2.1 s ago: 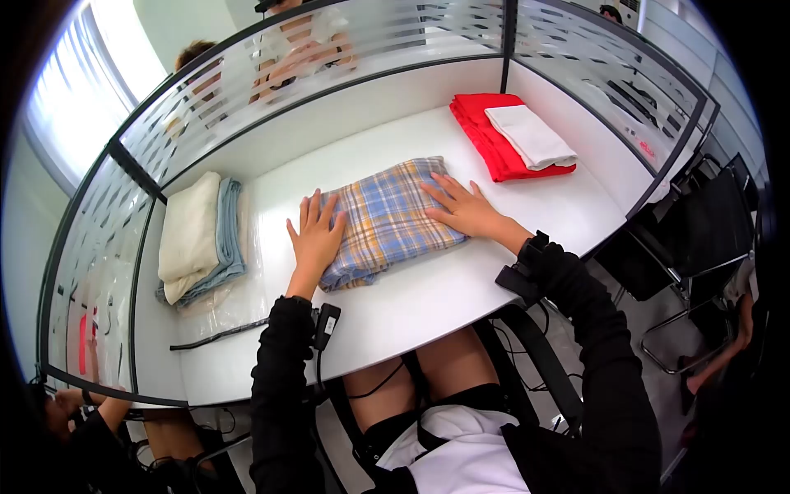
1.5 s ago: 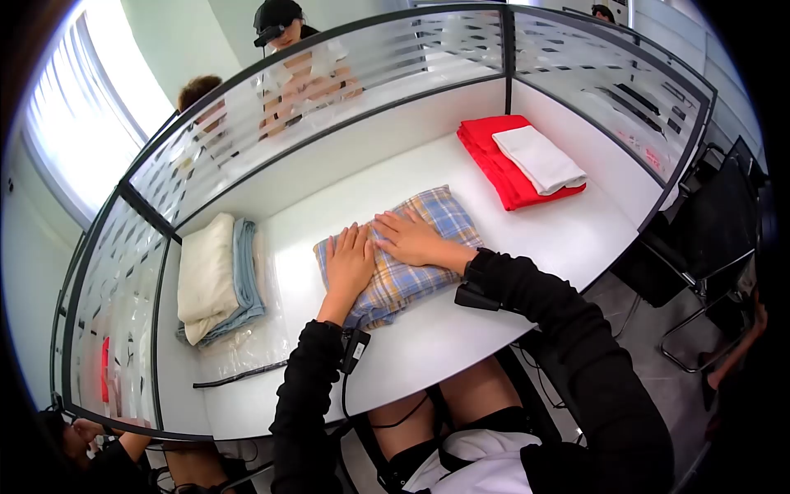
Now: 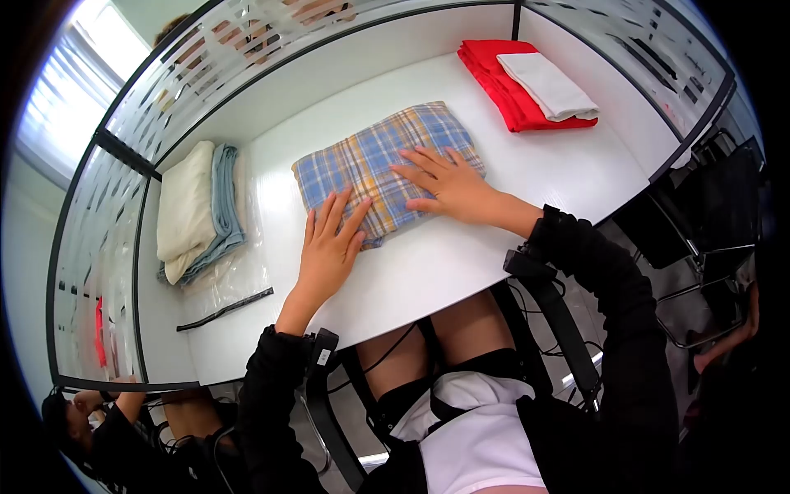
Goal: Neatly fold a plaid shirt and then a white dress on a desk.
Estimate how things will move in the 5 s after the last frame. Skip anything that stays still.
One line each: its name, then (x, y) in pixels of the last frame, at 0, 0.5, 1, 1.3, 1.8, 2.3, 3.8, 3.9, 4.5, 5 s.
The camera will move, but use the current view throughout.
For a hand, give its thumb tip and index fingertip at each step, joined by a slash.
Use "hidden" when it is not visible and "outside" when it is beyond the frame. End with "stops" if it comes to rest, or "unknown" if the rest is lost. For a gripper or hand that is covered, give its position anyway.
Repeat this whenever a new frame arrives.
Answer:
blue and yellow plaid shirt: (386, 170) (386, 170) (387, 172) (410, 243) (425, 272) (389, 236) (402, 203) (404, 200) (410, 219) (411, 211)
left hand: (357, 233)/(367, 200) (322, 274)/(332, 231) (348, 268)/(371, 223) (391, 355)/(409, 301) (362, 337)/(370, 304) (201, 210)/(257, 185) (458, 261)/(460, 214) (460, 263)/(463, 213) (372, 259)/(346, 229) (366, 247)/(347, 205)
right hand: (410, 208)/(398, 166) (444, 218)/(426, 165) (422, 259)/(383, 197) (476, 318)/(418, 272) (455, 297)/(443, 289) (420, 181)/(398, 165) (472, 251)/(481, 226) (471, 251)/(481, 225) (471, 198)/(476, 205) (444, 204)/(436, 197)

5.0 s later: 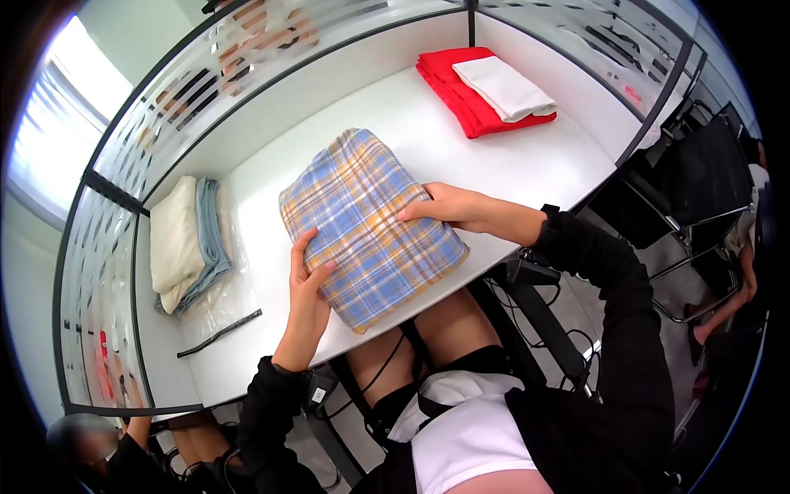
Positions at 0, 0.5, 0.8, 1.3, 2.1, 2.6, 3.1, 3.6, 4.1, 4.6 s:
blue and yellow plaid shirt: (370, 227) (457, 35) (502, 75) (493, 75) stops
cream white floral dress: (175, 241) (175, 241) (175, 241) (175, 241) (175, 241) (175, 235) (293, 203) (310, 200) (310, 180) (365, 200)
left hand: (334, 264)/(315, 228) (432, 56)/(403, 16) (484, 92)/(472, 80) (413, 99)/(409, 92) (199, 241)/(173, 246) (176, 256)/(165, 254) (340, 230)/(353, 224) (272, 214)/(237, 210) (314, 224)/(304, 213) (340, 222)/(308, 181)
right hand: (398, 218)/(397, 211) (501, 22)/(492, 19) (529, 66)/(534, 70) (511, 64)/(523, 41) (330, 168)/(328, 176) (345, 165)/(340, 174) (364, 120)/(347, 149) (358, 158)/(355, 141) (356, 139)/(354, 115) (360, 155)/(342, 144)

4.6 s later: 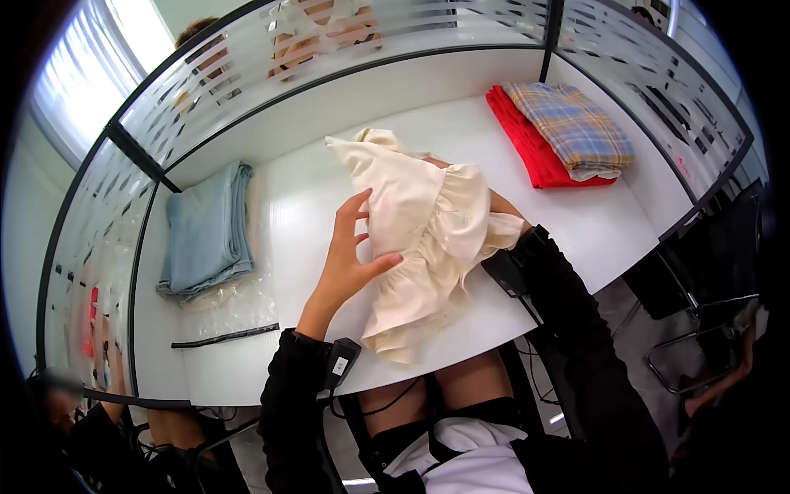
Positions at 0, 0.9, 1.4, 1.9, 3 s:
cream white floral dress: (426, 235) (377, 207) (388, 210) (404, 201) (381, 218)
left hand: (399, 255)/(369, 199) (206, 254)/(215, 237) (256, 219)/(256, 206) (353, 247)/(355, 228) (235, 219)/(249, 205)
right hand: (439, 187)/(417, 167) (477, 143)/(475, 129) (472, 146)/(472, 135) (399, 274)/(375, 253) (457, 166)/(456, 154)

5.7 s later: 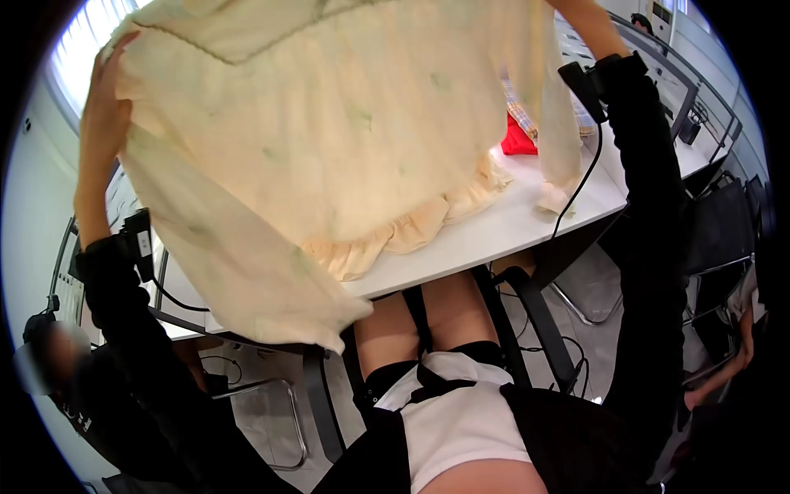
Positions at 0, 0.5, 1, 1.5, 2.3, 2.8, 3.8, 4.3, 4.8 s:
cream white floral dress: (327, 142) (355, 154) (371, 161) (399, 205) (405, 203) (409, 201) (400, 203) stops

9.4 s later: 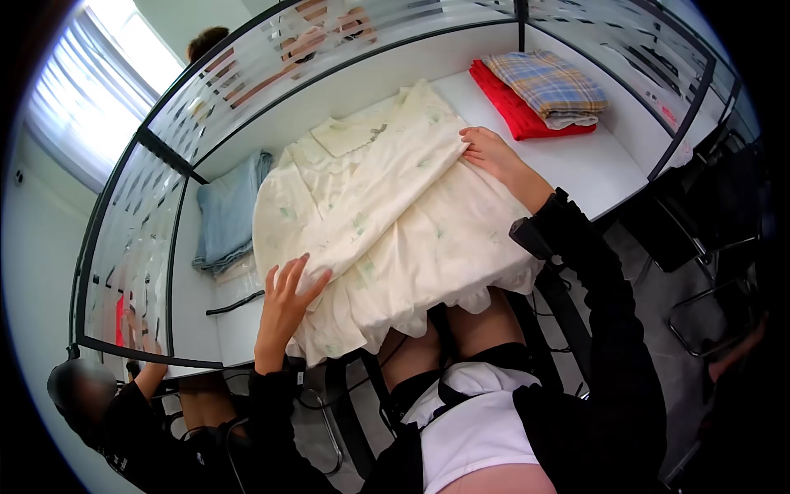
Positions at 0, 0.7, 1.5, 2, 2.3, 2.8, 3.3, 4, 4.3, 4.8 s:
left hand: (299, 295)/(325, 272) (289, 284)/(301, 273) (337, 362)/(314, 312) (283, 324)/(284, 312) (244, 274)/(247, 281) (190, 231)/(198, 228) (214, 90)/(232, 71) (277, 249)/(270, 231) (265, 218)/(263, 205) (307, 219)/(305, 199)
right hand: (461, 135)/(459, 135) (395, 186)/(384, 191) (382, 300)/(374, 295) (383, 311)/(345, 289) (387, 311)/(347, 288) (394, 315)/(359, 301) (381, 211)/(359, 211) (458, 160)/(454, 154) (498, 114)/(490, 113) (506, 172)/(501, 163)

